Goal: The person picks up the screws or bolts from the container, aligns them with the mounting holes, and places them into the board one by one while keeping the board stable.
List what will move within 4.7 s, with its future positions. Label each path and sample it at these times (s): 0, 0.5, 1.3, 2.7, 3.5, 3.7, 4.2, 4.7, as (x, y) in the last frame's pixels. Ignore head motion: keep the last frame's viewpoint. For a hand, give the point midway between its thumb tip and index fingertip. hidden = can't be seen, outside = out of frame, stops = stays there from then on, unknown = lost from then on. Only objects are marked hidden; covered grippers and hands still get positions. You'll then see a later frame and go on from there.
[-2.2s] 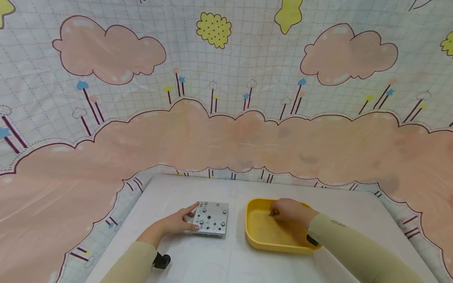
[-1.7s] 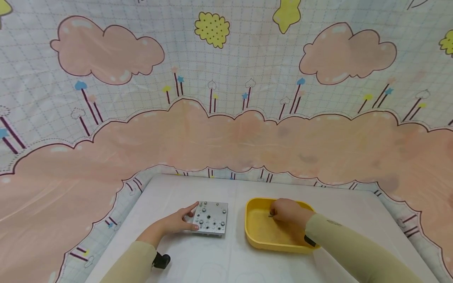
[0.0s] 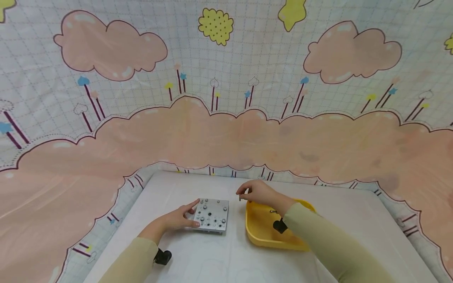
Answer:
small metal screw: (240, 198) (213, 198) (198, 204) (199, 204) stops
right hand: (234, 197) (207, 197) (195, 208) (194, 205) (230, 198) (248, 200) (268, 206) (272, 213)

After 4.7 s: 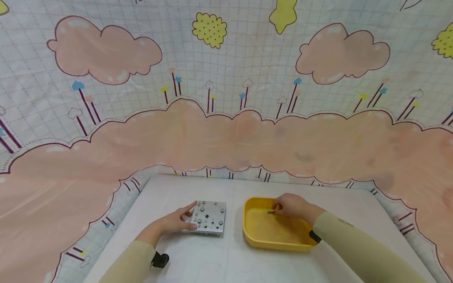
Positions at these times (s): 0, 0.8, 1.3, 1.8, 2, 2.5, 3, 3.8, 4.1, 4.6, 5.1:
small metal screw: (274, 211) (274, 211) (274, 211) (271, 206) (268, 203) (247, 202) (226, 203) (207, 214) stops
right hand: (270, 213) (269, 215) (270, 216) (266, 209) (262, 206) (243, 203) (222, 202) (203, 211) (203, 214) (201, 216) (203, 212)

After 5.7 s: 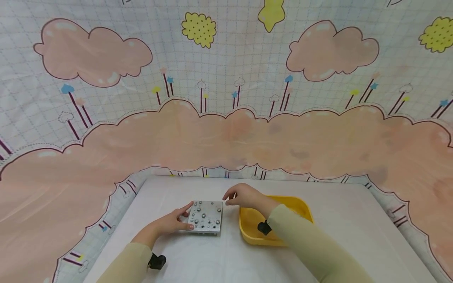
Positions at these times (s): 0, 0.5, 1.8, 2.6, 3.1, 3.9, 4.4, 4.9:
small metal screw: (266, 210) (266, 210) (266, 209) (264, 209) (259, 202) (223, 206) (210, 219) (210, 220)
right hand: (220, 203) (253, 206) (261, 211) (259, 213) (253, 207) (219, 206) (206, 216) (205, 219)

